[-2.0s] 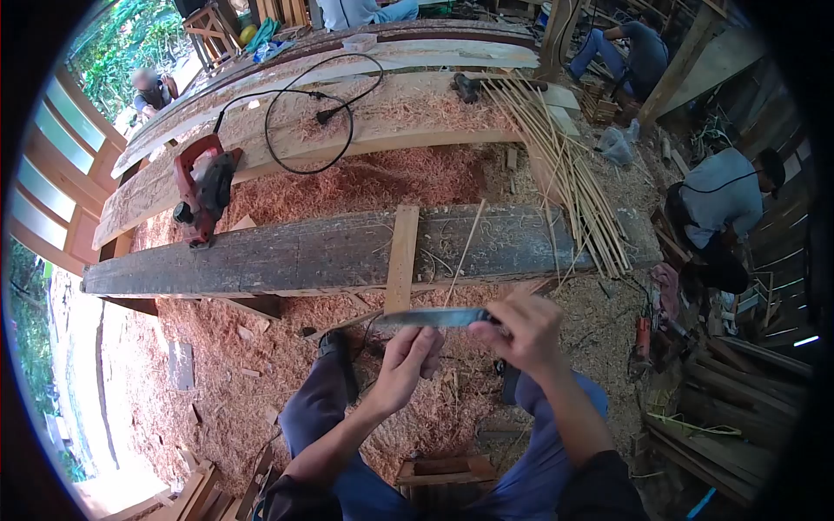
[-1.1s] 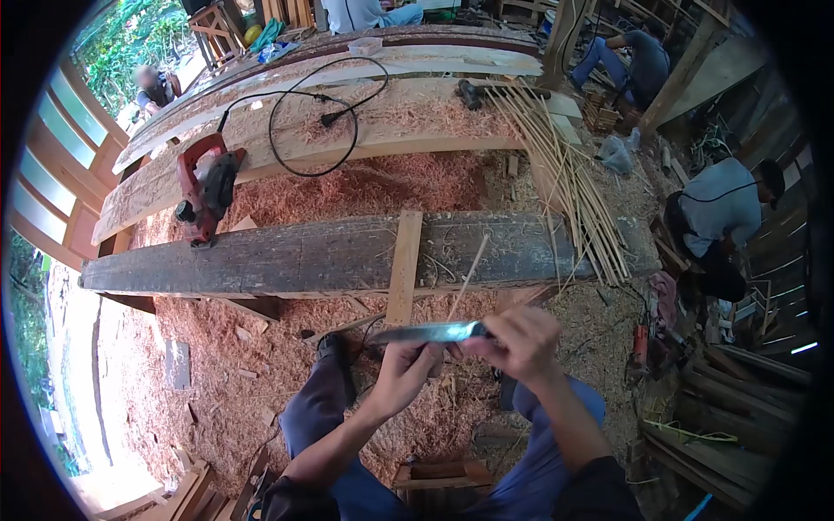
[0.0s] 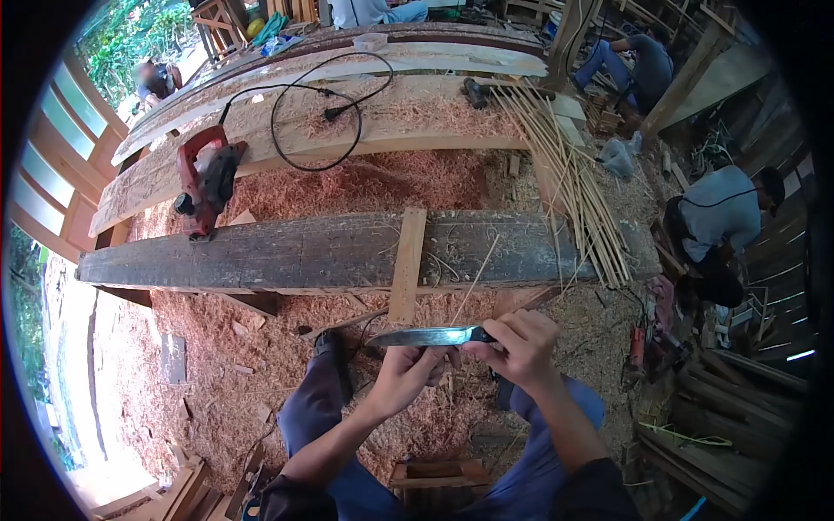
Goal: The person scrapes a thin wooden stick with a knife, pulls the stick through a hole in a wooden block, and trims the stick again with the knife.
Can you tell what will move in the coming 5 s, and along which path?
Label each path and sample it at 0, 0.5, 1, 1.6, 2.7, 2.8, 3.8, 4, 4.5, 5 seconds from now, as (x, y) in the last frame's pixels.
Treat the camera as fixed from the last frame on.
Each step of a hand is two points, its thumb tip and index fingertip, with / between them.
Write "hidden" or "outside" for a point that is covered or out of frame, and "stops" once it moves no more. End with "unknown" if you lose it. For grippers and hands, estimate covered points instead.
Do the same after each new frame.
black-handled knife: (440, 336) (483, 284) (464, 307) (471, 300) (481, 292) (482, 291) (440, 332) (456, 308) (430, 342) (477, 290)
thin wooden stick: (460, 310) (451, 312) (457, 300) (451, 311) (457, 300) (456, 300) (462, 303) (452, 292) (460, 301) (460, 296)
left hand: (442, 341)/(457, 350) (438, 336)/(454, 328) (439, 345)/(458, 328) (435, 339)/(455, 335) (441, 333)/(450, 323) (441, 332)/(450, 324) (434, 338)/(447, 334) (428, 332)/(441, 329) (433, 342)/(449, 349) (437, 331)/(454, 341)
right hand: (468, 340)/(496, 324) (497, 312)/(515, 307) (489, 319)/(507, 312) (485, 325)/(506, 315) (505, 305)/(526, 295) (505, 305)/(526, 295) (466, 342)/(491, 327) (478, 324)/(501, 312) (457, 346)/(480, 331) (499, 310)/(522, 301)

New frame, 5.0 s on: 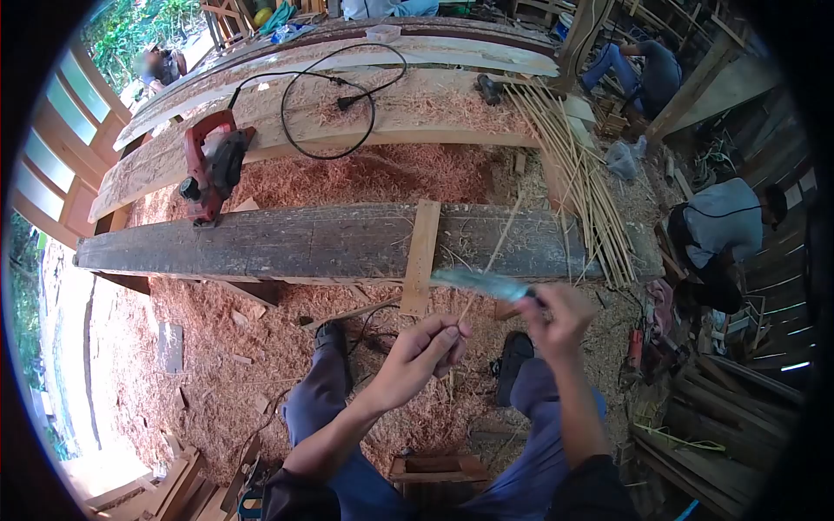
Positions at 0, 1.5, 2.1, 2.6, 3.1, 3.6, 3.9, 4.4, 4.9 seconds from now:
black-handled knife: (491, 284) (484, 299) (459, 330) (506, 279) (467, 313) (460, 323) (493, 283) (450, 326) (512, 270)
thin wooden stick: (477, 289) (467, 309) (473, 315) (461, 325) (458, 326) (460, 319) (456, 323) (455, 315) (455, 324)
left hand: (454, 323)/(470, 334) (449, 338)/(464, 322) (457, 331)/(472, 319) (452, 329)/(462, 332) (451, 331)/(462, 328) (450, 328)/(449, 347) (451, 325)/(462, 332) (445, 324)/(458, 320) (450, 329)/(459, 330)
right hand: (513, 304)/(535, 297) (504, 318)/(522, 310) (482, 337)/(507, 321) (528, 301)/(544, 294) (494, 325)/(515, 314) (485, 331)/(510, 316) (520, 301)/(534, 296) (478, 332)/(500, 315) (536, 293)/(549, 289)

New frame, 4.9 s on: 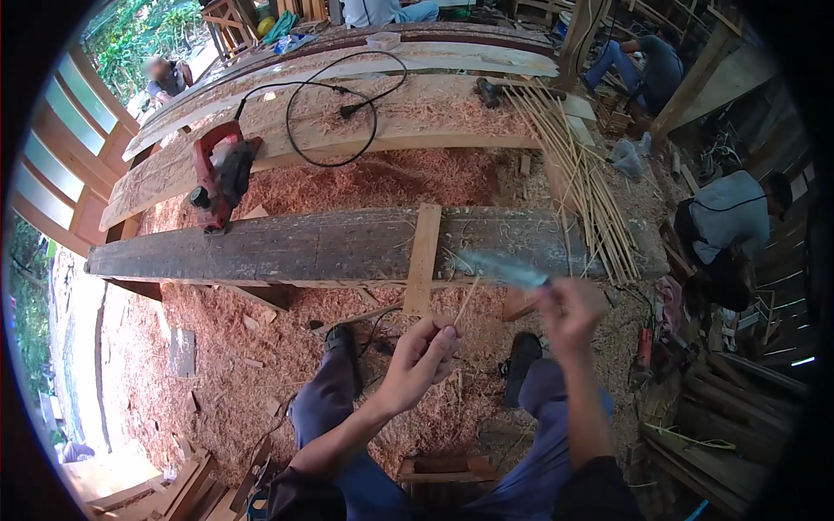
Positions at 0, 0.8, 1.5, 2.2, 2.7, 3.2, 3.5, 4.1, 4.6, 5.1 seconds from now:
black-handled knife: (511, 270) (537, 258) (536, 273) (474, 312) (526, 283) (545, 268) (465, 314) (454, 318) (498, 289) (452, 326)
right hand: (534, 291)/(548, 288) (541, 281)/(554, 280) (554, 291)/(560, 290) (498, 324)/(515, 314) (544, 300)/(558, 299) (558, 288)/(565, 288) (480, 325)/(506, 313) (477, 326)/(501, 312) (520, 301)/(530, 297) (474, 334)/(498, 319)

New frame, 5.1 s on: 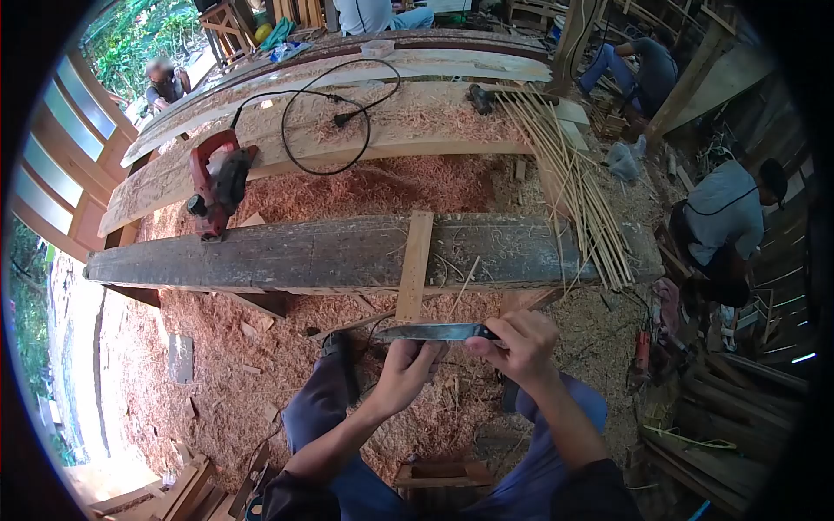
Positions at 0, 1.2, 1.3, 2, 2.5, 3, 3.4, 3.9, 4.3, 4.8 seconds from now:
black-handled knife: (443, 332) (526, 274) (470, 315) (477, 310) (458, 327) (456, 320) (543, 262) (504, 271) (498, 239) (500, 247)
thin wooden stick: (450, 317) (442, 323) (439, 325) (435, 325) (456, 316) (453, 316) (445, 331) (437, 334) (429, 314) (458, 338)
left hand: (439, 333)/(443, 336) (432, 333)/(440, 334) (432, 330)/(439, 337) (427, 331)/(437, 338) (442, 329)/(447, 344) (443, 331)/(453, 336) (436, 340)/(447, 349) (430, 340)/(441, 348) (425, 320)/(434, 318) (450, 347)/(458, 341)
right hand: (464, 340)/(489, 325) (543, 293)/(552, 289) (494, 328)/(513, 317) (503, 321)/(522, 310) (476, 336)/(502, 318) (482, 327)/(501, 315) (546, 285)/(557, 287) (516, 294)/(531, 293) (509, 266)/(521, 253) (486, 334)/(496, 308)

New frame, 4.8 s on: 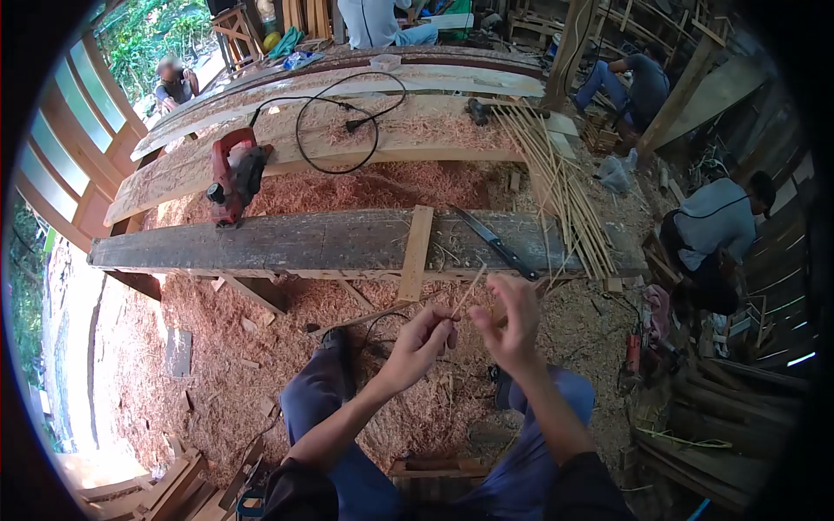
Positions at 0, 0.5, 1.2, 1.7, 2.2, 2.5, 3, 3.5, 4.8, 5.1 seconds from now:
thin wooden stick: (455, 311) (452, 345) (475, 328) (475, 290) (486, 267) (493, 271) (482, 270) (478, 276) (472, 285) (465, 284)
flat wooden block with holes: (416, 253) (416, 253) (416, 253) (416, 253) (417, 249) (419, 251) (405, 237) (406, 235) (440, 241) (456, 241)
left hand: (447, 319)/(454, 315) (431, 357)/(432, 347) (415, 336)/(411, 331) (403, 307)/(399, 301) (408, 281)/(395, 275) (411, 281)/(409, 273) (397, 273)/(397, 264) (400, 274)/(401, 260) (413, 288)/(410, 272) (423, 286)/(420, 272)
right hand: (480, 300)/(488, 279) (552, 324)/(552, 321) (531, 321)/(541, 312) (475, 300)/(471, 294) (475, 273)/(476, 266) (481, 270)/(480, 266) (474, 272)/(473, 267) (469, 276)/(469, 271) (454, 291)/(452, 281) (443, 287)/(442, 274)

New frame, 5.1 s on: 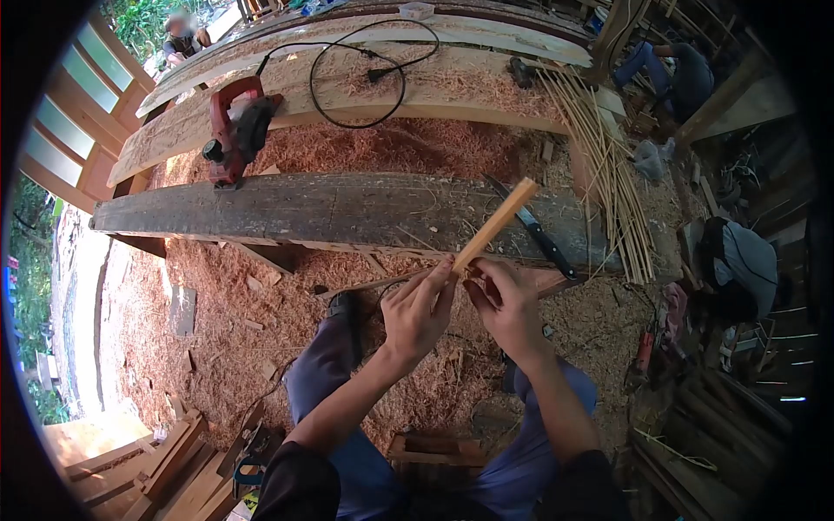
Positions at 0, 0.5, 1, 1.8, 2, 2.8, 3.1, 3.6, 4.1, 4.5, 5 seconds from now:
thin wooden stick: (498, 277) (480, 268) (476, 268) (487, 277) (486, 277) (490, 285) (488, 281) (482, 276) (481, 273) (480, 273) (469, 270)
flat wooden block with holes: (494, 225) (488, 218) (473, 211) (495, 228) (487, 222) (438, 199) (462, 212) (456, 203) (490, 221) (494, 226) (487, 223)
left hand: (449, 274)/(447, 259) (444, 267)/(441, 252) (437, 266)/(433, 248) (454, 280)/(454, 265) (449, 277)/(448, 263) (414, 260)/(410, 246) (432, 268)/(430, 254) (428, 263)/(424, 249) (446, 270)/(444, 258) (457, 280)/(456, 268) (448, 278)/(446, 263)
right hand: (472, 278)/(473, 263) (474, 276)/(475, 262) (477, 278)/(477, 263) (471, 281)/(474, 269) (474, 278)/(475, 267) (498, 287)/(500, 280) (486, 285)/(488, 279) (478, 281)/(479, 270) stops

